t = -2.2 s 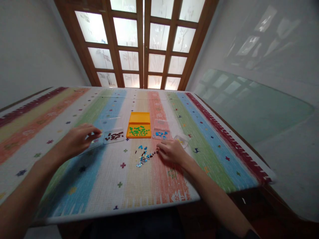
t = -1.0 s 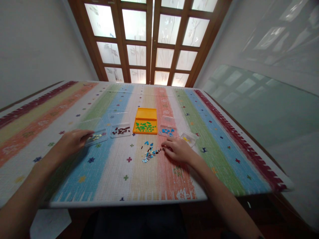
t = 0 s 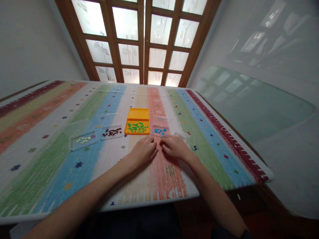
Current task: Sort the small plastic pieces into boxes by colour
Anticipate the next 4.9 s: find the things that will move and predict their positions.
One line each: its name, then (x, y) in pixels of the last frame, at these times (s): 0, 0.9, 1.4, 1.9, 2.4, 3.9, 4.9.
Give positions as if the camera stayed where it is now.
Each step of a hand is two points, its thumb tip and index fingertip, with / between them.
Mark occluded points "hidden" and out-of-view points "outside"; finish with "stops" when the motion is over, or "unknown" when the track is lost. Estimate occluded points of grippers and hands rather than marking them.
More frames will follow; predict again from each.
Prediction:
small dark brown plastic piece: hidden hidden hidden hidden (154, 153) hidden (143, 141)
left hand: (156, 148)/(153, 151) (77, 138)/(78, 140) (82, 139)/(83, 140) (138, 159)/(139, 159) (151, 153)/(151, 153) (155, 151)/(154, 154) (143, 143)/(142, 144)
right hand: (163, 144)/(162, 148) (156, 148)/(151, 149) (157, 149)/(152, 150) (149, 156)/(150, 152) (160, 151)/(149, 143) (161, 145)/(157, 147) (162, 147)/(156, 149)

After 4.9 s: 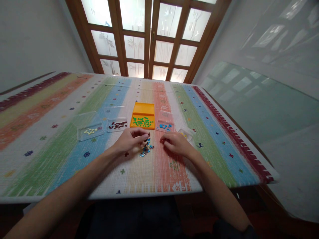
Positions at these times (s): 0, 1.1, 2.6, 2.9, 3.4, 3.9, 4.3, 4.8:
small dark brown plastic piece: (149, 135) (138, 143) (133, 144) (131, 144) hidden hidden hidden hidden
small dark brown plastic piece: hidden hidden hidden (153, 147) (152, 147) (153, 144) (127, 127) (121, 121)
left hand: (149, 137)/(148, 138) (137, 143)/(139, 145) (130, 145)/(134, 147) (129, 144)/(132, 146) (129, 144)/(130, 147) (127, 143)/(128, 146) (127, 143)/(128, 146) (126, 141)/(127, 143)
right hand: (166, 142)/(161, 144) (165, 143)/(161, 144) (151, 150)/(154, 149) (153, 148)/(155, 149) (153, 149)/(154, 149) (156, 143)/(155, 146) (128, 127)/(128, 128) (123, 124)/(121, 123)

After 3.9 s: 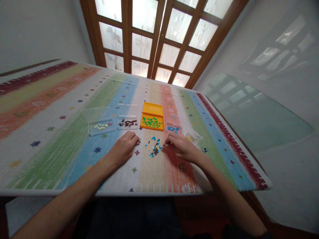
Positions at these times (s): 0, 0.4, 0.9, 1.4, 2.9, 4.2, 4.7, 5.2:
small dark brown plastic piece: (163, 145) (138, 125) (132, 119) hidden hidden hidden hidden hidden
left hand: (137, 142)/(138, 145) (138, 141)/(138, 145) (137, 139)/(138, 142) (124, 125)/(125, 127) (120, 118)/(124, 118) (150, 144)/(149, 146) stops
right hand: (167, 145)/(166, 147) (139, 126)/(139, 127) (134, 122)/(131, 121) (150, 129)/(145, 130) (162, 140)/(158, 141) (157, 140)/(151, 139) stops

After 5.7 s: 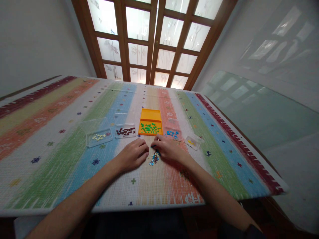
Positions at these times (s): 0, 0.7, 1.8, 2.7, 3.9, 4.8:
right hand: (157, 148)/(151, 149) (155, 147)/(152, 149) (172, 130)/(171, 132) (169, 134)/(167, 132) (171, 132)/(169, 132) (171, 132)/(169, 131)

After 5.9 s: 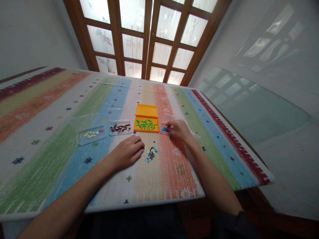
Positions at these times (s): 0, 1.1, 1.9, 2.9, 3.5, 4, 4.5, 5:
left hand: (144, 149)/(143, 152) (144, 149)/(143, 151) (144, 149)/(143, 152) (144, 149)/(144, 152) (144, 149)/(143, 151) (144, 149)/(143, 152) (141, 153)/(144, 155) (144, 157)/(142, 161)
right hand: (167, 128)/(165, 128) (168, 130)/(166, 129) (169, 128)/(167, 129) (169, 130)/(165, 132) (168, 128)/(166, 130) (166, 133)/(162, 135) (156, 155)/(152, 158) (158, 156)/(153, 158)

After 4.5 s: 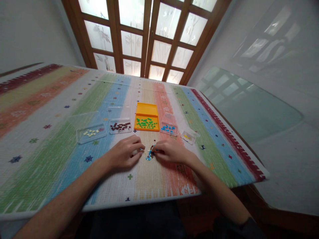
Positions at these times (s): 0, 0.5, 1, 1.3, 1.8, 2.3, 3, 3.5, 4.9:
small yellow plastic piece: hidden hidden hidden (151, 150) (150, 146) (149, 147) (155, 145) (190, 137) hidden
left hand: (142, 151)/(145, 153) (145, 155)/(143, 159) (147, 152)/(147, 155) (149, 151)/(150, 154) (147, 147)/(149, 148) (147, 148)/(149, 149) (148, 148)/(146, 145) (146, 148)/(148, 149) (146, 150)/(147, 152)
right hand: (157, 153)/(152, 156) (158, 154)/(153, 156) (157, 153)/(153, 155) (155, 153)/(154, 157) (151, 147)/(151, 149) (148, 149)/(147, 152) (157, 145)/(156, 148) (190, 138)/(189, 139) (195, 142)/(191, 137)

